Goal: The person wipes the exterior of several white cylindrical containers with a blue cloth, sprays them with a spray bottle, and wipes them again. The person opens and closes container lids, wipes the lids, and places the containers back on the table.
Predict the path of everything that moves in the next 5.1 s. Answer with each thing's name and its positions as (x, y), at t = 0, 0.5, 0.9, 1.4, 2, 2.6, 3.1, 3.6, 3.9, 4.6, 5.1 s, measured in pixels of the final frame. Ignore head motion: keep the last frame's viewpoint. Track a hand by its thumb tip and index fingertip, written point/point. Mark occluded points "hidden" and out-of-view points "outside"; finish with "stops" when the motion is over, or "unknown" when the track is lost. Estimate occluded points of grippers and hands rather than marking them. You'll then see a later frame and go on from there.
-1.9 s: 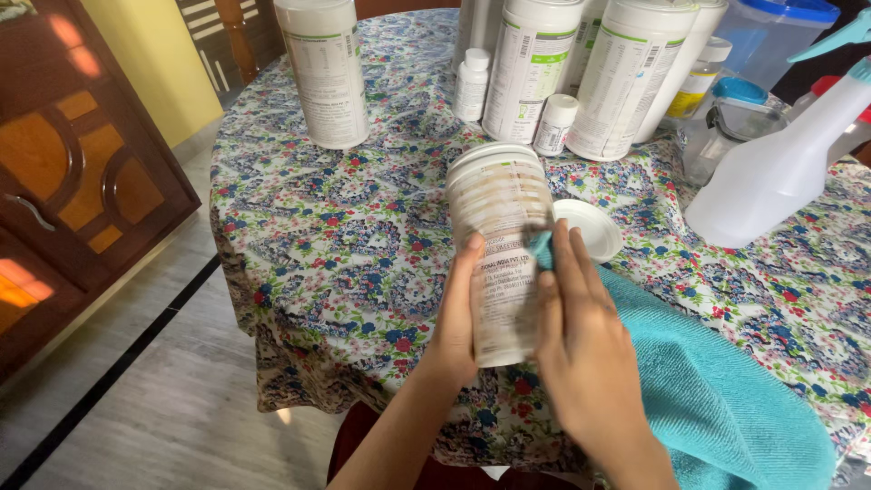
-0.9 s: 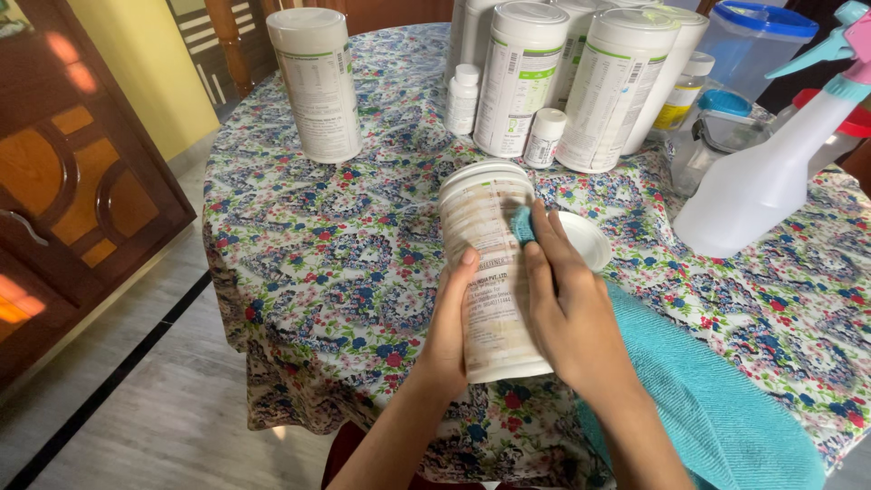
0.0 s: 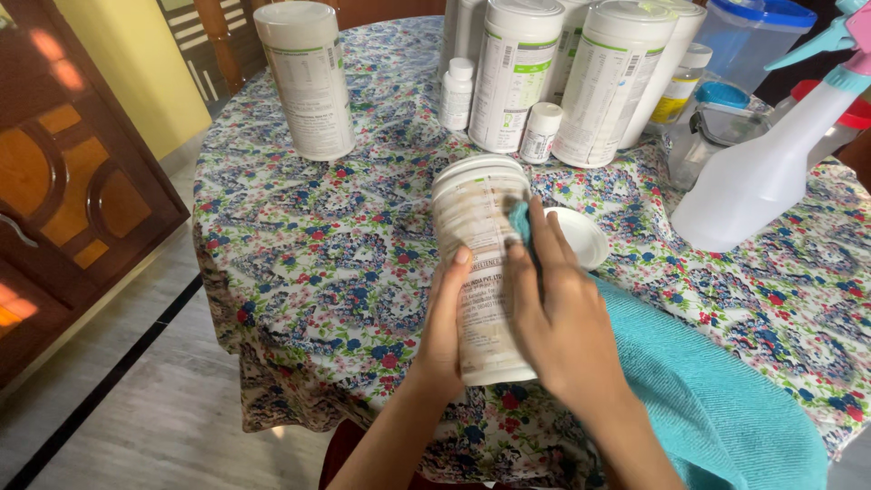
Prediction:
white ribbed container with worn label: (490, 269) (481, 269) (486, 254) (489, 268) (489, 268) (490, 273) (483, 270) (470, 261) (519, 287) (527, 278) (531, 275)
blue cloth: (694, 388) (685, 397) (677, 392) (690, 405) (671, 394) (683, 392) (675, 372) (718, 422) (746, 426) (763, 440) (742, 407)
left hand: (460, 250)/(492, 234) (448, 254)/(494, 249) (449, 253)/(513, 251) (457, 250)/(503, 247) (452, 255)/(500, 251) (458, 259)/(486, 244) (454, 262)/(481, 242) (484, 284)/(419, 228) (551, 350)/(444, 243) (542, 218)/(493, 183) (531, 222)/(501, 194)
right hand: (516, 247)/(537, 192) (515, 286)/(548, 233) (441, 338)/(496, 257) (501, 287)/(550, 231) (523, 272)/(545, 220) (509, 243)/(527, 191) (486, 241)/(493, 179) (559, 286)/(553, 304) (654, 262)/(653, 283) (599, 283)/(607, 265) (620, 256)/(627, 233)

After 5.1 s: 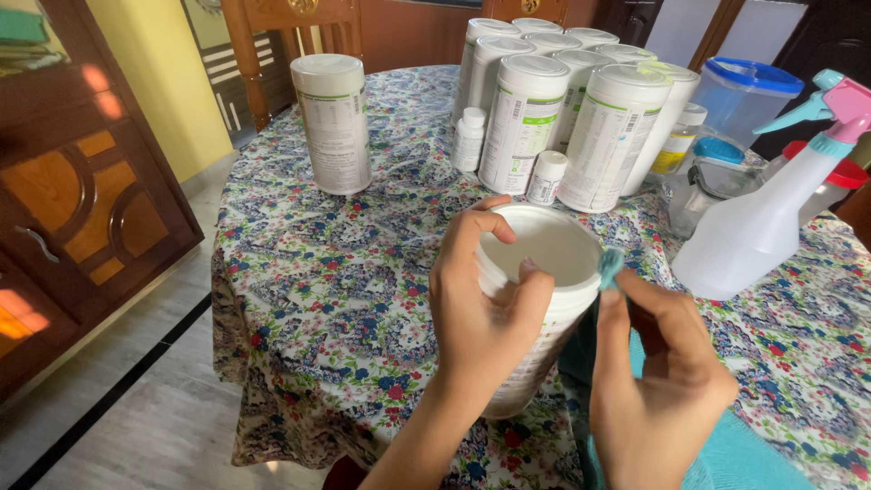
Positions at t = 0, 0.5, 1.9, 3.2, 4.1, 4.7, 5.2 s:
white ribbed container with worn label: (531, 310) (534, 317) (533, 310) (525, 305) (520, 311) (521, 312) (452, 281)
blue cloth: (721, 442) (725, 455) (727, 463) (716, 452) (678, 441) (659, 429) (677, 438)
left hand: (532, 263)/(506, 237) (532, 263)/(516, 243) (529, 266)/(512, 230) (506, 252)/(499, 222) (510, 254)/(501, 212) (549, 385)/(491, 262) (458, 300)/(415, 265)
right hand: (611, 297)/(618, 277) (619, 275)/(618, 251) (623, 290)/(631, 269) (606, 313)/(611, 289) (622, 274)/(565, 245) (573, 321)/(547, 312) (568, 316)/(552, 294)

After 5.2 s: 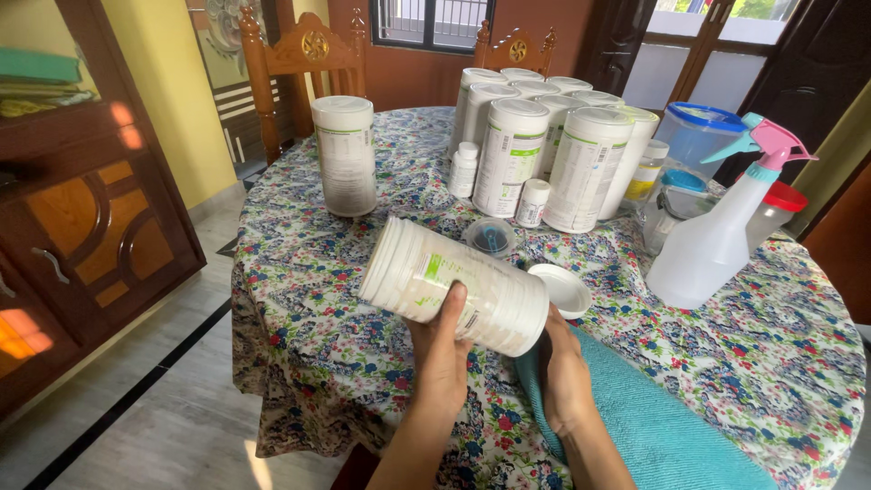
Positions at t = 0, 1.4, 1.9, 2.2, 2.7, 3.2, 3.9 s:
white ribbed container with worn label: (453, 287) (421, 234) stops
round white lid: (558, 290) (558, 290) (556, 284) (519, 324) (502, 323) (505, 326) (502, 318)
blue cloth: (646, 415) (676, 419) (668, 413) (658, 410) (624, 388) (601, 374) (595, 370)
left hand: (460, 295)/(422, 270) (575, 303)/(566, 256) (562, 302)/(557, 292) (496, 288)/(515, 292) (477, 291)/(507, 297) (482, 293)/(509, 304) (481, 287)/(506, 295)
right hand: (552, 313)/(540, 298) (647, 314)/(631, 303) (630, 313)/(629, 304) (580, 297)/(589, 284) (517, 342)/(510, 331) (500, 330)/(495, 315) (480, 324)/(478, 310)

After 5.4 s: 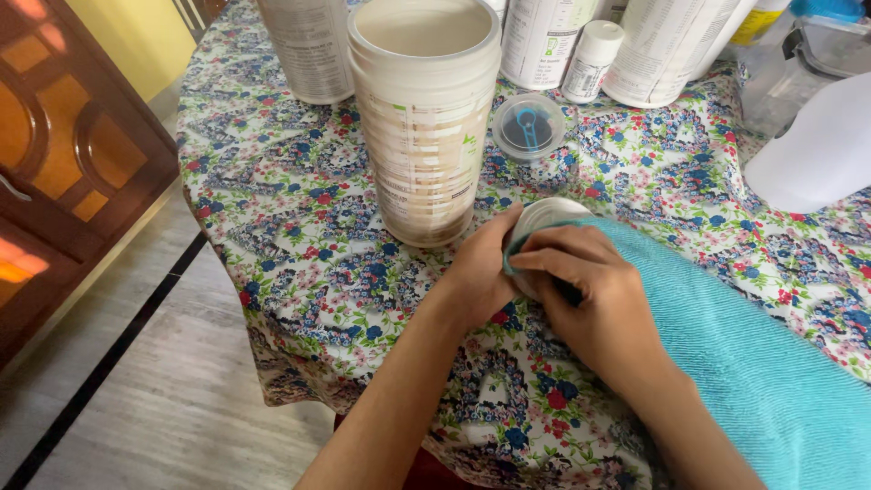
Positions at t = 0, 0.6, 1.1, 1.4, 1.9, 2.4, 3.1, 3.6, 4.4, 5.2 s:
round white lid: (548, 242) (557, 252) (559, 247) (553, 244) (556, 248) (567, 240) (549, 229) (554, 245) (544, 239) (654, 153)
blue cloth: (721, 354) (736, 362) (744, 377) (734, 356) (751, 354) (783, 382) (774, 370) (791, 382) (807, 400) outside
left hand: (516, 204)/(559, 216) (516, 207)/(557, 211) (515, 206)/(558, 212) (518, 203)/(561, 212) (519, 200)/(561, 210) (510, 197)/(557, 202) (531, 187)/(544, 164) (525, 189)/(564, 188) (515, 189)/(546, 182) (565, 72)/(576, 24)
right hand: (533, 280)/(523, 261) (560, 228)/(548, 210) (596, 248)/(585, 231) (541, 289)/(531, 274) (556, 264)/(540, 246) (639, 203)/(626, 192) (553, 293)/(554, 258) (550, 245)/(544, 218) (629, 150)/(619, 122) outside/(594, 36)

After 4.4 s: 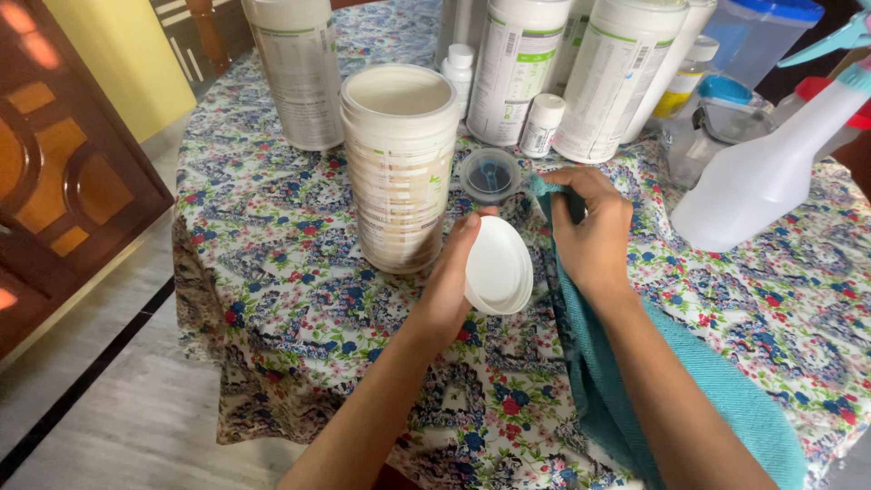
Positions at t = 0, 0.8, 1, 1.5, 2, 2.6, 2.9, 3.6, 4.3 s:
white ribbed container with worn label: (399, 170) (399, 170) (399, 170) (445, 222) (468, 229) (472, 226) (476, 227) (484, 233) (497, 247)
round white lid: (495, 264) (545, 193) (573, 126) (467, 87) (472, 120) (485, 117) (484, 119) (503, 129) (512, 150)
blue cloth: (674, 374) (651, 403) stops
left hand: (470, 223)/(497, 218) (483, 138)/(491, 109) (430, 118)/(372, 42) (468, 212)/(420, 109) (502, 237)/(446, 130) (505, 238)/(445, 133) (513, 241)/(458, 137) (506, 251)/(458, 137) (536, 263)/(460, 151)
right hand: (557, 194)/(548, 173) (647, 96)/(503, 117) (702, 48)/(554, 65) (434, 142)/(451, 36) (445, 177)/(434, 82) (483, 181)/(539, 125) (440, 154)/(502, 71) (511, 197)/(516, 55) (497, 210)/(529, 87)

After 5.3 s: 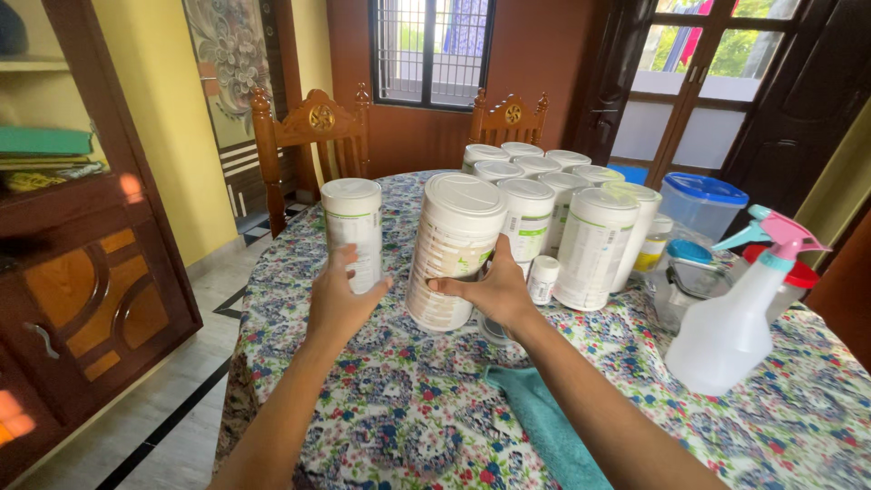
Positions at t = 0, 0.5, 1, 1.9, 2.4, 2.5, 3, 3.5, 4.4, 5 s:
white ribbed container with worn label: (452, 259) (413, 245) (367, 233) stops
round white lid: (465, 196) (418, 199) (367, 188) stops
blue cloth: (551, 429) (551, 429) (551, 429) (551, 429) (551, 429) (551, 429) (551, 429) (551, 429) outside outside
white container with green-striped label: (354, 235) (348, 239) (307, 230) stops
white container with green-striped label: (595, 250) (595, 250) (595, 250) (595, 250) (595, 250) (595, 250) (603, 246) (623, 244) (490, 370) (539, 382)
left hand: (391, 282)/(349, 245) (370, 264)/(310, 228) (331, 255)/(282, 228) (416, 204)/(404, 183) (550, 227)/(547, 200) (569, 232)/(566, 202) (590, 243)/(596, 210) (622, 272)/(593, 201) (529, 419)/(465, 321) (570, 447)/(520, 349)
right hand: (432, 286)/(476, 238) (397, 263)/(429, 232) (358, 250)/(387, 213) (496, 197)/(491, 176) (590, 215)/(645, 171) (592, 222)/(657, 181) (592, 234)/(655, 194) (615, 232)/(686, 180) (558, 476)/(562, 417) (628, 398)/(630, 371)

